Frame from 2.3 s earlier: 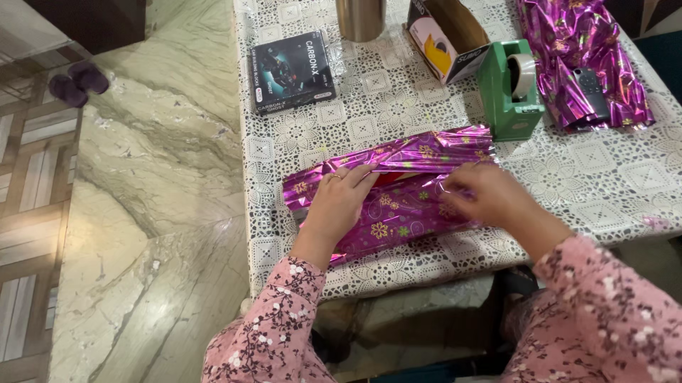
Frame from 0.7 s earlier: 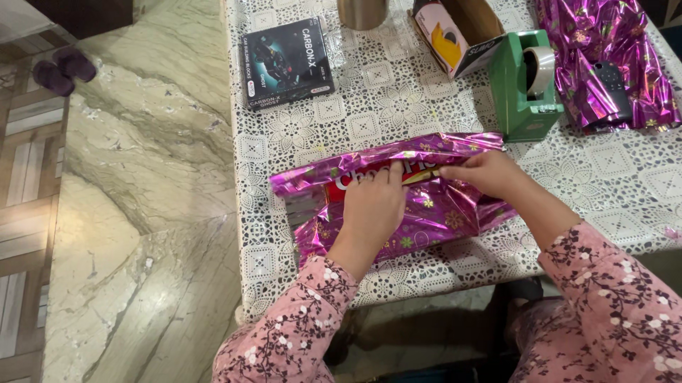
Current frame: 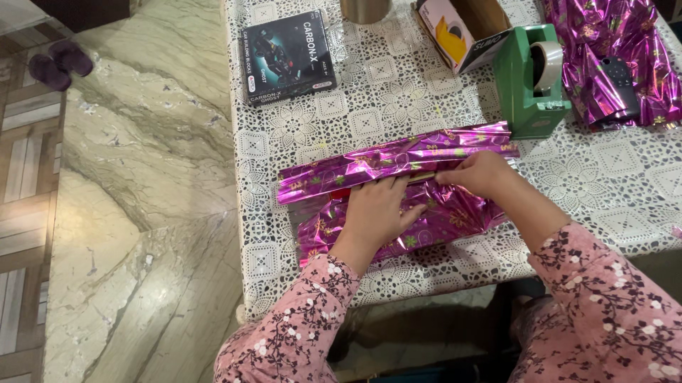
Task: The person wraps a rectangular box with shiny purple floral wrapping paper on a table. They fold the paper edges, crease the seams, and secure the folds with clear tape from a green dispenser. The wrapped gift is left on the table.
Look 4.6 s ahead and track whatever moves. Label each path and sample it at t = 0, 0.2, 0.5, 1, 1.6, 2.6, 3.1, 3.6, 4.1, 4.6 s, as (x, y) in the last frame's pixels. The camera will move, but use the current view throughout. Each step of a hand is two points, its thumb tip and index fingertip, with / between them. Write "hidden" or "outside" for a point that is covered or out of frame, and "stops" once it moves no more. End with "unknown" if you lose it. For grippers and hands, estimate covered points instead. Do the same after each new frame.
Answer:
left hand: (424, 208)/(402, 175) (425, 208)/(402, 175) (413, 200)/(394, 176) (416, 213)/(410, 171) (423, 222)/(403, 164) (414, 181)/(391, 168) (411, 188)/(390, 168) (393, 179)/(390, 175) (351, 218)/(338, 180) (363, 209)/(370, 196)
right hand: (439, 182)/(458, 180) (437, 179)/(455, 177) (438, 181)/(453, 181) (435, 175)/(440, 176) (443, 178)/(447, 174) (462, 162)/(469, 154) (415, 233)/(433, 175) (434, 188)/(474, 143) (423, 167)/(417, 160) (435, 196)/(423, 186)

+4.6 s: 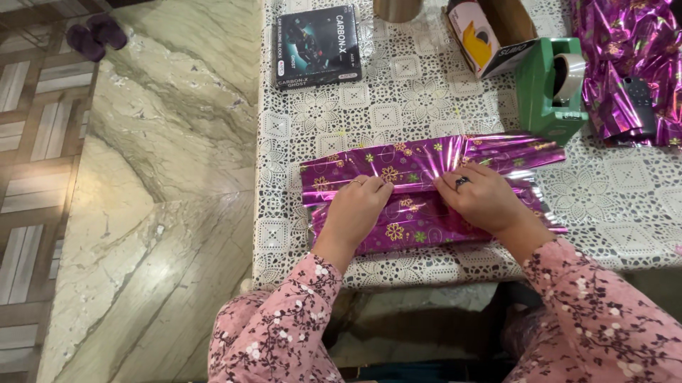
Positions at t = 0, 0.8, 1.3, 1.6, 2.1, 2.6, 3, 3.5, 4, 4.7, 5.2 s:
left hand: (379, 198)/(387, 186) (382, 194)/(379, 191) (378, 210)/(386, 196) (367, 190)/(369, 185) (322, 186)/(304, 166) (328, 183)/(328, 178) (330, 193)/(331, 180) (328, 196)/(332, 183) (331, 196)/(313, 186) (383, 195)/(388, 190) (383, 197)/(388, 190)
right hand: (451, 192)/(440, 181) (436, 188)/(428, 175) (449, 194)/(436, 183) (451, 198)/(434, 185) (451, 200)/(430, 187) (448, 196)/(433, 184) (424, 186)/(419, 174) (416, 195)/(414, 174) (426, 184)/(429, 180) (427, 190)/(424, 181) (447, 186)/(438, 173)

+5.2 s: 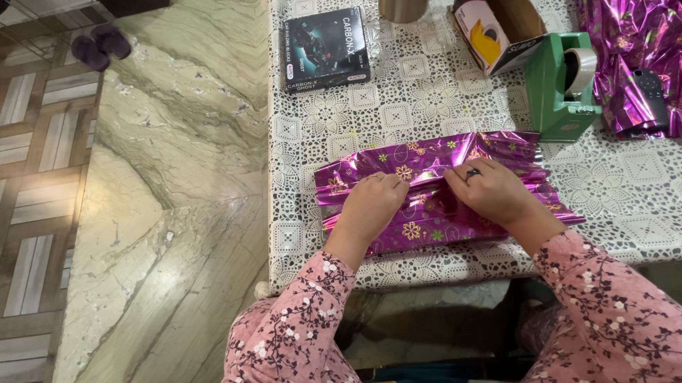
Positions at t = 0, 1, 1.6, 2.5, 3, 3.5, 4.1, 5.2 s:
left hand: (394, 195)/(400, 187) (385, 191)/(394, 173) (387, 197)/(392, 182) (383, 190)/(394, 175) (381, 192)/(399, 175) (382, 194)/(398, 179) (380, 199)/(397, 179) (406, 193)/(416, 170)
right hand: (460, 182)/(450, 169) (461, 189)/(444, 176) (463, 188)/(442, 172) (492, 169)/(487, 153) (512, 170)/(500, 165) (460, 192)/(474, 165) (463, 181)/(454, 175) (467, 192)/(456, 180)

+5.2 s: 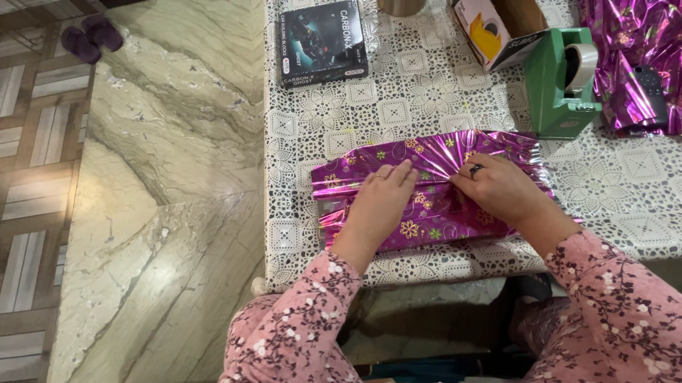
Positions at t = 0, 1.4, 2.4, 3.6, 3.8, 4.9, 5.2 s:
left hand: (405, 190)/(415, 167) (393, 203)/(409, 179) (396, 202)/(410, 179) (377, 165)/(380, 163) (375, 168)/(380, 166) (383, 190)/(359, 194) (382, 190)/(376, 190)
right hand: (467, 189)/(456, 178) (433, 222)/(427, 182) (426, 255)/(423, 237) (413, 201)/(407, 187) (427, 177)/(433, 148) (425, 163)/(425, 158) (425, 167)/(425, 163)

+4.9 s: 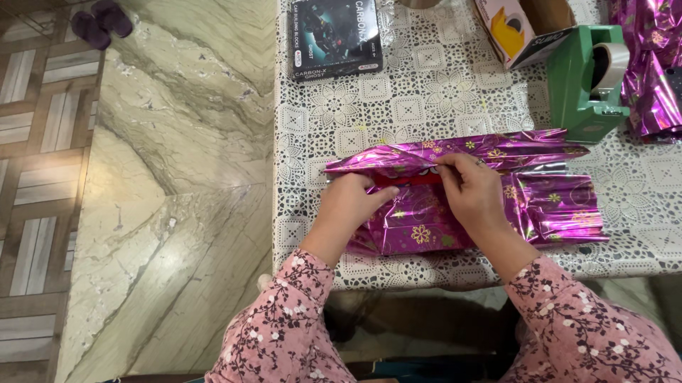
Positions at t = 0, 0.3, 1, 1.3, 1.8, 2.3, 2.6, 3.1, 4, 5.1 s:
left hand: (395, 193)/(370, 196) (394, 193)/(387, 192) (401, 189)/(393, 179) (396, 190)/(395, 177) (397, 192)/(395, 186) (400, 191)/(389, 189) (404, 188)/(392, 186) (399, 186)/(388, 184) (388, 169)/(370, 156) (417, 185)/(424, 169)
right hand: (440, 167)/(440, 160) (439, 171)/(440, 165) (438, 171)/(439, 166) (439, 172)/(439, 167) (439, 172)/(440, 167) (438, 172)/(439, 166) (439, 172)/(441, 166) (439, 171)/(441, 167) (439, 172)/(440, 167) (434, 181)/(434, 178)

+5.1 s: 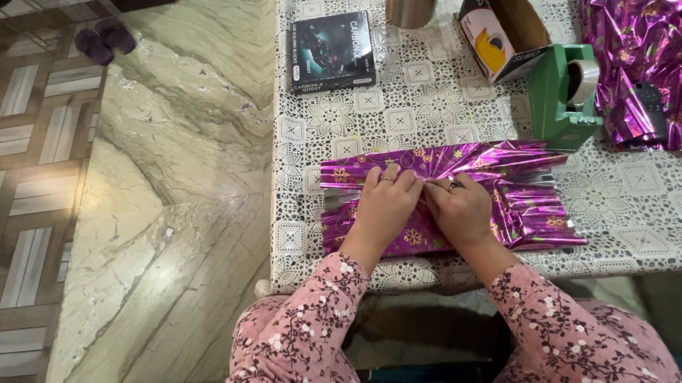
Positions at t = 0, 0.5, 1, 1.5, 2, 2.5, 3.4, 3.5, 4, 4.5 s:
left hand: (409, 192)/(416, 176) (399, 193)/(404, 187) (399, 193)/(406, 187) (401, 202)/(404, 200) (409, 215)/(405, 211) (416, 216)/(418, 182) (441, 222)/(434, 192) (449, 226)/(439, 195) (491, 226)/(470, 185) (493, 227)/(470, 184)
right hand: (425, 188)/(425, 185) (435, 184)/(437, 178) (448, 180)/(455, 178) (455, 193)/(453, 186) (461, 199)/(448, 189) (487, 177)/(483, 172) (497, 198)/(485, 190) (502, 198)/(486, 188) (508, 202)/(490, 188) (536, 179)/(523, 166)

